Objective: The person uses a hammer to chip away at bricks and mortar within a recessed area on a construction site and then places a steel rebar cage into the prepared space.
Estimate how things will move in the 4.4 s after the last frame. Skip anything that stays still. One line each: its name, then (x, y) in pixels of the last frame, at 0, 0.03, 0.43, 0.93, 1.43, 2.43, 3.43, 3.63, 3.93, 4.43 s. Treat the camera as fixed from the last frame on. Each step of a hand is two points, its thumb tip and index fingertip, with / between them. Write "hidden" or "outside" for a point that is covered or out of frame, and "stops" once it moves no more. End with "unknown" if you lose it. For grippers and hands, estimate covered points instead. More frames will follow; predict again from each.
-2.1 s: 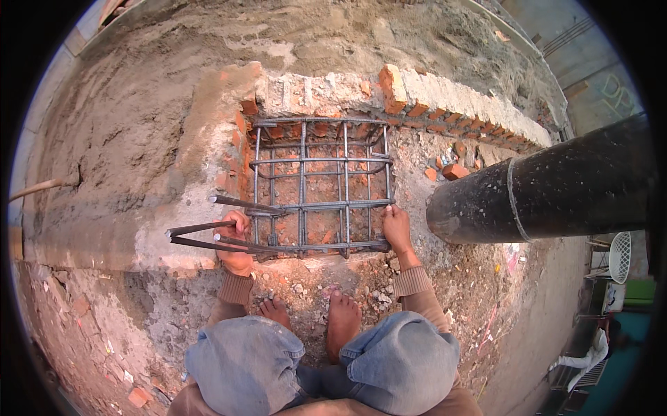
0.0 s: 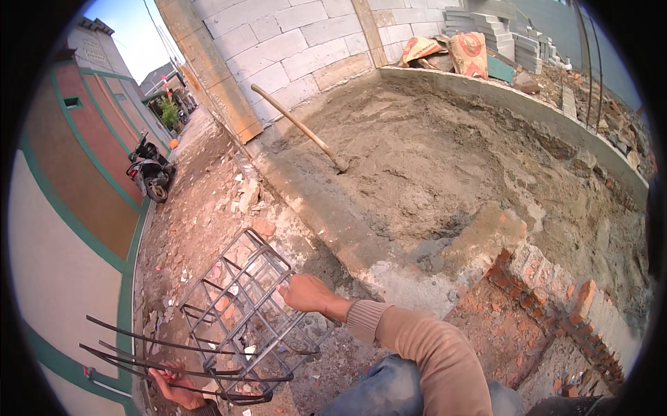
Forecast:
steel rebar cage: (248, 317) (250, 321) (265, 329) hidden hidden (293, 312) stops
wooden-handled hammer: hidden hidden hidden outside outside (552, 325) (597, 286) (571, 310) (536, 320) (523, 328)
left hand: (148, 368)/(166, 374) (158, 369)/(174, 373) (221, 360)/(231, 364) (415, 286)/(410, 278) (473, 235)/(464, 210) (437, 284)/(431, 277) (439, 306)/(434, 278) stops
right hand: (283, 288)/(294, 285) (285, 293)/(296, 288) (426, 286)/(437, 282) outside outside (542, 340)/(535, 350) (571, 305)/(563, 314) (551, 308)/(546, 315) (523, 332)/(517, 346) (511, 338)/(509, 351)

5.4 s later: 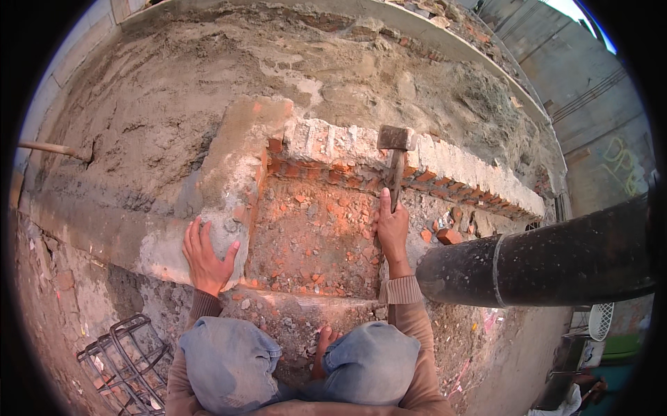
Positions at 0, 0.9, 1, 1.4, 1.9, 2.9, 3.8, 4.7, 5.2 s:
wooden-handled hammer: (397, 168) (496, 153) (445, 181) (415, 176) (358, 217) (444, 116) (414, 185) (379, 220) (379, 189)
left hand: (234, 244)/(208, 223) (234, 246)/(210, 226) (243, 244)/(218, 223) (232, 243)/(208, 224) (241, 243)/(215, 223) (236, 244)/(207, 224) (236, 246)/(209, 225) (237, 244)/(208, 223) (251, 236)/(225, 213)
right hand: (387, 192)/(381, 210) (449, 153)/(423, 161) (402, 177)/(387, 188) (400, 191)/(388, 207) (352, 227)/(351, 238) (413, 154)/(408, 173) (391, 196)/(392, 208) (365, 242)/(368, 251) (386, 214)/(389, 222)

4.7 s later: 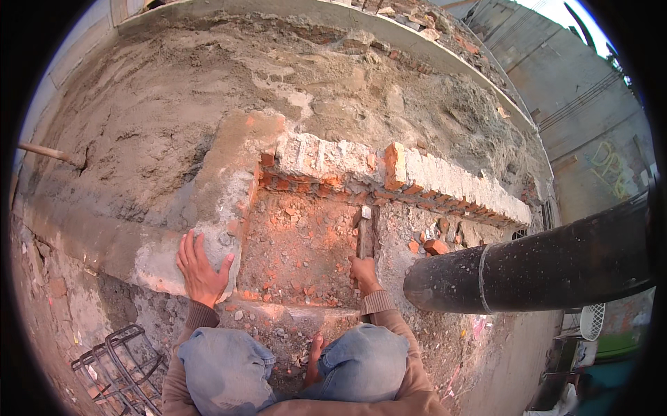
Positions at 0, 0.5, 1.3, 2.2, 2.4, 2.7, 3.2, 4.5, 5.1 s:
wooden-handled hammer: (365, 232) (365, 202) (353, 231) (354, 201) (346, 219) (344, 195) (292, 107) (296, 114) (322, 151)
left hand: (228, 257)/(200, 235) (242, 249)/(216, 226) (229, 251)/(202, 230) (240, 259)/(210, 237) (242, 262)/(215, 243) (224, 264)/(194, 249) (287, 372)/(290, 375) (303, 371)/(316, 378) (303, 372)/(319, 381)
right hand: (351, 253)/(355, 262) (372, 226)/(375, 234) (354, 253)/(365, 255) (374, 199)/(386, 187) (370, 207)/(375, 190) (365, 182)/(366, 171) (301, 150)/(311, 149) (310, 158)/(324, 156) (344, 168)/(356, 164)

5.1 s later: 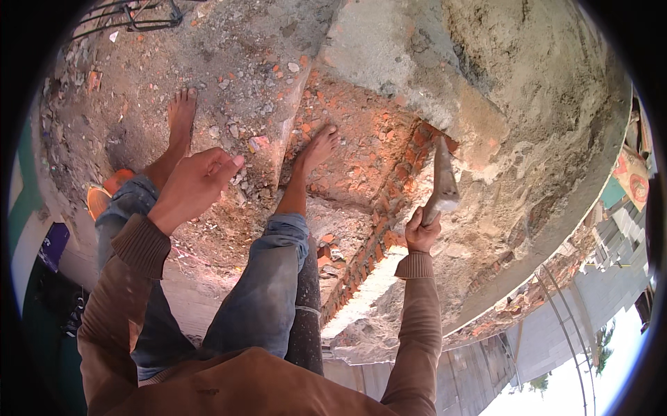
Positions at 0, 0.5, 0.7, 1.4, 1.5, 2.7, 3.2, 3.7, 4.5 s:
wooden-handled hammer: (437, 200) (456, 174) (397, 215) (387, 207) (380, 176) (394, 152) (375, 212) (290, 170) (372, 211)
left hand: (233, 166)/(220, 177) (234, 162)/(221, 175) (240, 161)/(226, 172) (228, 159)/(219, 171) (226, 155)/(215, 170) (228, 151)/(214, 168) (222, 144)/(216, 161) (210, 145)/(205, 160) (199, 135)/(195, 158)
right hand: (416, 215)/(416, 224) (411, 191)/(417, 195) (396, 229)/(406, 239) (385, 224)/(396, 237) (383, 209)/(393, 220) (391, 189)/(400, 197) (377, 244)/(387, 249) (335, 186)/(354, 173) (367, 222)/(374, 217)

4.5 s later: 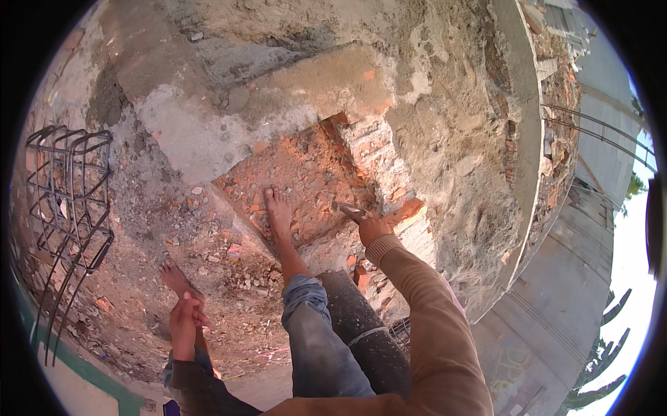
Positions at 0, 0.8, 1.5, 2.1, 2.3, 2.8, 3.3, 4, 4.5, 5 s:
wooden-handled hammer: (354, 214) (264, 207) (263, 235) (308, 211) (346, 202) (343, 210) (366, 203) (321, 207) (347, 221) (228, 264)
right hand: (358, 227)/(361, 216) (299, 226)/(315, 218) (305, 227)/(320, 213) (332, 223)/(344, 210) (361, 220)/(374, 217) (346, 221)/(359, 223) (364, 214)/(379, 211) (342, 225)/(356, 222) (362, 234)/(377, 232) (276, 246)/(273, 232)

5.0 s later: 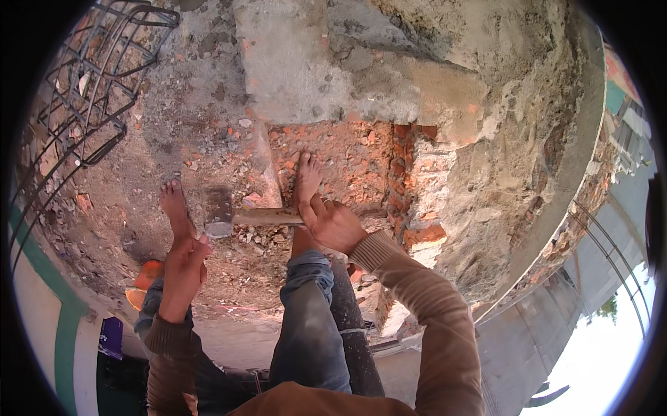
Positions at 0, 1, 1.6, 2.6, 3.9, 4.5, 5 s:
wooden-handled hammer: (255, 216) (372, 203) (366, 201) (390, 194) (376, 201) (357, 196) (389, 208)
left hand: (203, 237)/(208, 257) (203, 232)/(205, 254) (198, 235)/(199, 259) (196, 235)/(198, 262) (200, 237)/(198, 261) (205, 233)/(200, 260) (199, 230)/(194, 258)
right hand: (315, 220)/(319, 205) (382, 228)/(395, 231) (377, 227)/(390, 228) (405, 216)/(414, 219) (379, 222)/(389, 224) (369, 223)/(377, 225) (390, 227)/(395, 234)

